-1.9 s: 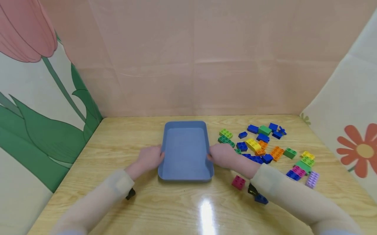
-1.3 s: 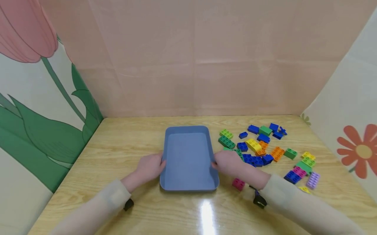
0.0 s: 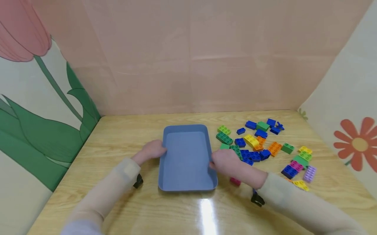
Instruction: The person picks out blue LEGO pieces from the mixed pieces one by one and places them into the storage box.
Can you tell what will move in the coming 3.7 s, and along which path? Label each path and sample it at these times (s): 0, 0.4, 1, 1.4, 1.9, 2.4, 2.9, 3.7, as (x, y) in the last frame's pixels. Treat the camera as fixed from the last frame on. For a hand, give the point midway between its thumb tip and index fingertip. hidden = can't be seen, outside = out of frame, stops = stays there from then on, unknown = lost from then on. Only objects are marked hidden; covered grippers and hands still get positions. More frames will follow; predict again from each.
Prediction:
blue six-stud LEGO brick: (226, 159) (226, 159) (226, 159) (226, 159) (226, 158) (226, 158) (226, 154) (210, 131)
right hand: (223, 165) (223, 164) (232, 149) (235, 157) (235, 159) (235, 160) (236, 156) (220, 133)

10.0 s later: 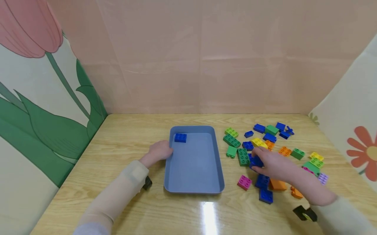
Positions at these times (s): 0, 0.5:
blue rectangular LEGO brick: (256, 161) (249, 145)
right hand: (261, 164) (254, 148)

